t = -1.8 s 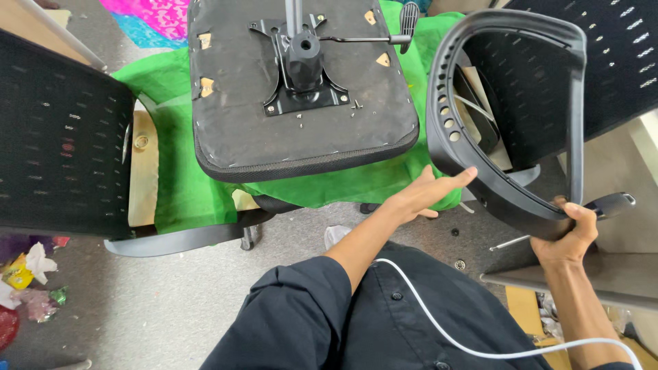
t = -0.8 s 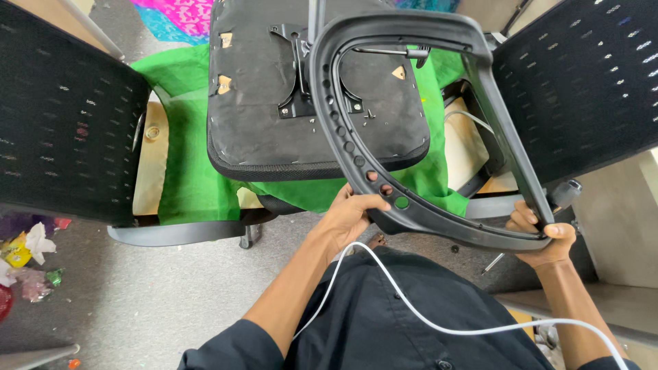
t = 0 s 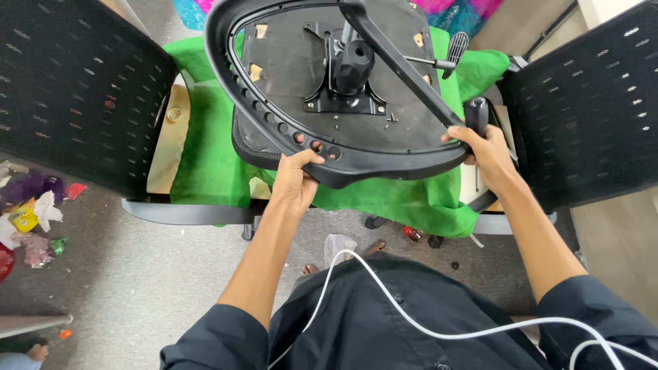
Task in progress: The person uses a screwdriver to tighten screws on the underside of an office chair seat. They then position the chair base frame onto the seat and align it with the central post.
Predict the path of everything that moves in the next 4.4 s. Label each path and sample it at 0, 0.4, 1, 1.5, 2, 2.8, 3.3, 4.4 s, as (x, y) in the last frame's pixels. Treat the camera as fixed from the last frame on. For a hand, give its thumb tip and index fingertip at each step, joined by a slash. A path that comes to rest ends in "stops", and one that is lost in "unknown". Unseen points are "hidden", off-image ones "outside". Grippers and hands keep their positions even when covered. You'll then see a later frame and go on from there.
black plastic loop armrest: (341, 164) (356, 141) (378, 145) (380, 137) stops
black-handled screwdriver: (477, 132) (471, 94) (471, 92) (496, 138) (473, 188) (452, 200) (471, 168) (473, 159)
curved silver trim strip: (516, 129) (516, 129) (516, 129) (516, 129) (516, 129) (516, 129) (549, 68) (316, 118)
left hand: (319, 159)/(300, 140) (338, 152)/(316, 138) (356, 151)/(364, 166) (401, 184)/(397, 182) (427, 183)/(426, 182) (441, 185)/(431, 182) (448, 185)/(439, 179) (310, 84)/(304, 72)
right hand: (452, 128)/(446, 137) (449, 79)/(460, 98) (455, 70)/(463, 92) (477, 125)/(476, 123) (458, 192)/(454, 191) (432, 205)/(437, 205) (460, 160)/(459, 163) (467, 163)/(453, 148)

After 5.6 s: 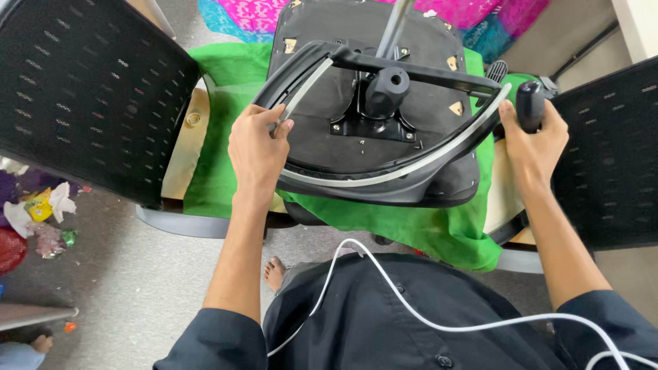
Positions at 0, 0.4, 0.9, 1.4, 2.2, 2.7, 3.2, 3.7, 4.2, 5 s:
black plastic loop armrest: (419, 185) (416, 179) (414, 178) (414, 184) (411, 181) (412, 181) (414, 181) (413, 176) (410, 177) (382, 189)
black-handled screwdriver: (531, 115) (518, 119) (515, 114) (513, 127) (494, 115) (494, 115) (493, 119) (480, 136) (459, 157) (411, 147)
curved silver trim strip: (370, 181) (345, 167) (340, 161) (341, 174) (332, 178) (332, 179) (334, 179) (330, 174) (329, 172) (310, 162)
left hand: (289, 123)/(282, 107) (288, 115)/(284, 99) (285, 109)/(288, 94) (297, 103)/(312, 76) (302, 104)/(300, 79) (299, 94)/(304, 80) (306, 89)/(301, 106) (305, 88)/(300, 99) (305, 87)/(300, 99) (302, 96)/(306, 97)
right hand: (505, 104)/(517, 110) (493, 112)/(505, 116) (491, 107)/(503, 106) (484, 114)/(504, 103) (473, 96)/(487, 106) (472, 98)/(482, 108) (474, 101)/(483, 106) (442, 131)/(463, 127) (412, 157)/(462, 136) (377, 173)/(407, 120)

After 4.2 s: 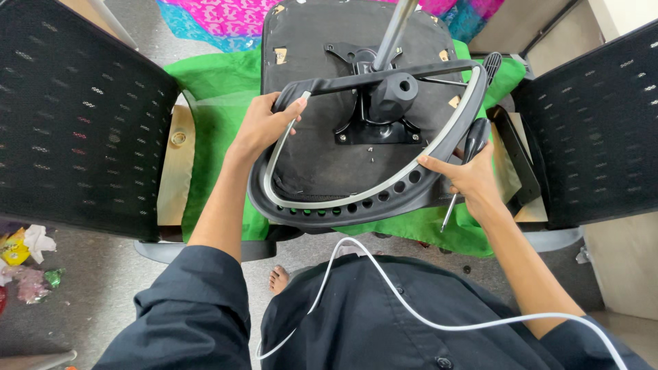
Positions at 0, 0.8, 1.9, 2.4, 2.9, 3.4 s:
black plastic loop armrest: (424, 182) (399, 200) (423, 177) stops
black-handled screwdriver: (469, 156) (425, 155) (350, 191) (318, 196) (290, 191) (289, 183)
curved silver trim strip: (356, 198) (352, 198) (306, 200) (382, 185) (364, 194) (365, 195)
left hand: (305, 100)/(298, 111) (302, 110)/(305, 109) (299, 103)/(303, 101) (301, 105)/(304, 101) stops
right hand: (422, 161)/(467, 133) (393, 183)/(419, 127) (351, 200)/(344, 189) (320, 204)/(313, 194) (288, 200)/(291, 195) (284, 192)/(285, 183)

